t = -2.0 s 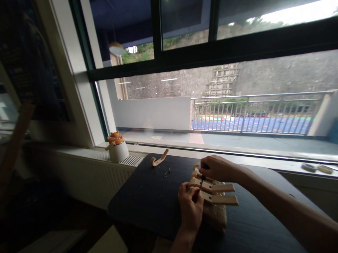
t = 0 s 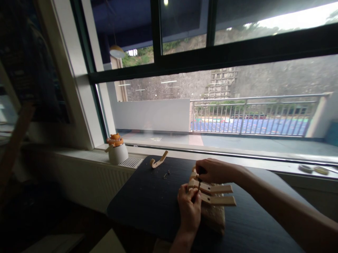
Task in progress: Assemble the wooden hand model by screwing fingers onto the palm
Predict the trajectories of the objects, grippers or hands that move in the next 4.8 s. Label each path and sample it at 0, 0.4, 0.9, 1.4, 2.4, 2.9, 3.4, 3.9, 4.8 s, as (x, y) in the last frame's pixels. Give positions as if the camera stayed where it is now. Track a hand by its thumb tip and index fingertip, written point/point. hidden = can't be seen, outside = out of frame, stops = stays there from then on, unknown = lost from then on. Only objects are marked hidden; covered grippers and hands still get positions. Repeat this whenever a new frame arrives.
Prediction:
black-handled screwdriver: (200, 179) (199, 179) (201, 179) (198, 178) (201, 179) (199, 179) (199, 178) (213, 171) (231, 187)
right hand: (202, 177)/(199, 175) (197, 175)/(197, 172) (200, 171)/(201, 172) (197, 172)/(199, 173) (200, 172)/(200, 175) (200, 174)/(197, 173) (202, 175)/(197, 172) (219, 164)/(218, 168) (236, 185)/(234, 185)

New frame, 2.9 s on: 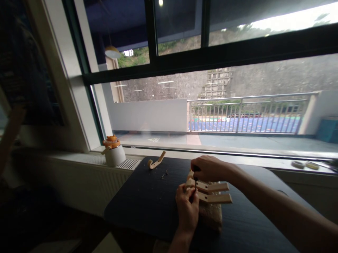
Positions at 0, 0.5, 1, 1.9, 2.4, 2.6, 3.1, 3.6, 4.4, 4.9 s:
black-handled screwdriver: (196, 179) (196, 177) (210, 169) (228, 185) (210, 175) (204, 178) (202, 179) (201, 182) (199, 176) (199, 175)
right hand: (197, 173)/(195, 172) (199, 174)/(194, 172) (215, 163)/(215, 166) (232, 183)/(231, 183) (214, 169)/(214, 170) (204, 171)/(206, 173) (201, 171)/(204, 175) (199, 175)/(202, 179) (196, 167)/(197, 167) (200, 168)/(193, 162)

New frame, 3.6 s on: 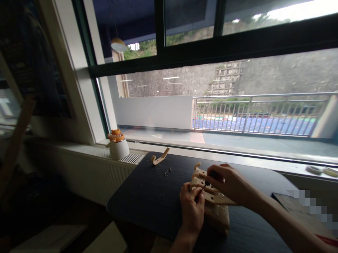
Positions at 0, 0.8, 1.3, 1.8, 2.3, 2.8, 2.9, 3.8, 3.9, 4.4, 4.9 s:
black-handled screwdriver: (208, 182) (205, 176) (205, 175) (205, 176) (202, 177) (205, 176) (204, 177) (202, 176) (202, 177) (205, 176) (201, 176)
right hand: (206, 175)/(208, 179) (202, 167)/(203, 166) (206, 168)/(199, 161) (205, 168)/(198, 166) (203, 169)/(200, 170) (204, 167)/(201, 166) (205, 168)/(201, 167) (202, 170)/(199, 168) (205, 172)/(199, 170) (203, 167)/(201, 164) (199, 168)/(202, 168)

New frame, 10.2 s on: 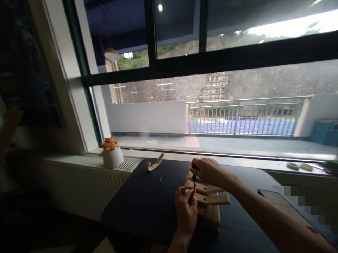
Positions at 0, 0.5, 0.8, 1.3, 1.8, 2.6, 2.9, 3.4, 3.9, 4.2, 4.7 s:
black-handled screwdriver: (194, 178) (193, 178) (195, 178) (196, 177) (195, 177) (200, 172) stops
curved wooden finger piece: (208, 200) (208, 200) (207, 200) (207, 200) (208, 200) (210, 192) (211, 189) stops
left hand: (192, 194)/(196, 190) (192, 194)/(196, 190) (193, 195)/(195, 190) (193, 195)/(196, 190) (193, 195)/(196, 190) (204, 197)/(200, 183) (195, 193)/(194, 182) (200, 173)/(202, 172) stops
right hand: (191, 168)/(194, 169) (191, 170)/(192, 171) (192, 169)/(195, 170) (193, 167)/(197, 170) (192, 169)/(195, 170) (197, 163)/(196, 166) (201, 160)/(197, 161) (200, 161)/(196, 158) (198, 162)/(196, 158) (200, 162)/(199, 158) (200, 164)/(199, 159)

